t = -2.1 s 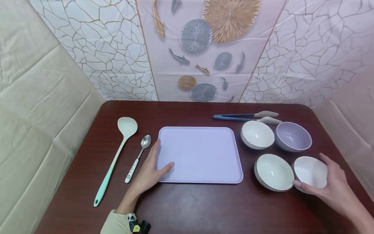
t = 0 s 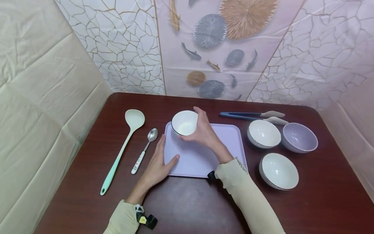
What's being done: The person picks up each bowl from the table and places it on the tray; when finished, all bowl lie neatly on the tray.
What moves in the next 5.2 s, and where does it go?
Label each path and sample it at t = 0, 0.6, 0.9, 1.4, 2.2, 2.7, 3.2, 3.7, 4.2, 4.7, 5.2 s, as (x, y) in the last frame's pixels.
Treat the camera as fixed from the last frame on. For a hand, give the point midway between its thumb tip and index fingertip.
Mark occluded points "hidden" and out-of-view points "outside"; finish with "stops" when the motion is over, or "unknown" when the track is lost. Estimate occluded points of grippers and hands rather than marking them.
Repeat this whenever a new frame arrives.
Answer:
purple bowl: (299, 138) (299, 138) (299, 138) (299, 138) (307, 134) (259, 117) (224, 128) stops
left hand: (175, 144) (177, 146) (181, 156) unknown
right hand: (191, 121) (192, 124) (244, 113) (307, 135) (313, 131) (265, 116) (229, 127) (227, 129) (232, 126) (292, 129) (292, 168)

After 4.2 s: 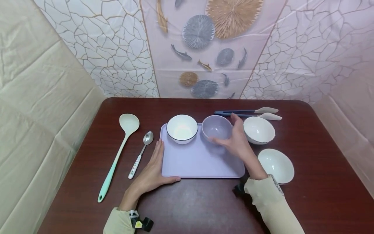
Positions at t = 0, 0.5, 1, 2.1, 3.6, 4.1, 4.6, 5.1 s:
pale green bowl with brown rim: (275, 166) (275, 166) (275, 166) (271, 161) (183, 160) stops
right hand: (226, 124) (283, 125) (286, 163) (274, 160) (204, 151) (278, 120) (273, 126) (265, 131)

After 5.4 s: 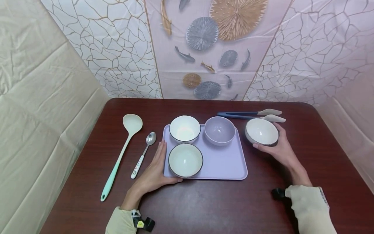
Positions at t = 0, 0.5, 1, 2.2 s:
white bowl with scalloped rim: (262, 133) (262, 133) (265, 129) (226, 162)
right hand: (268, 133) (268, 133) (269, 130) (233, 162)

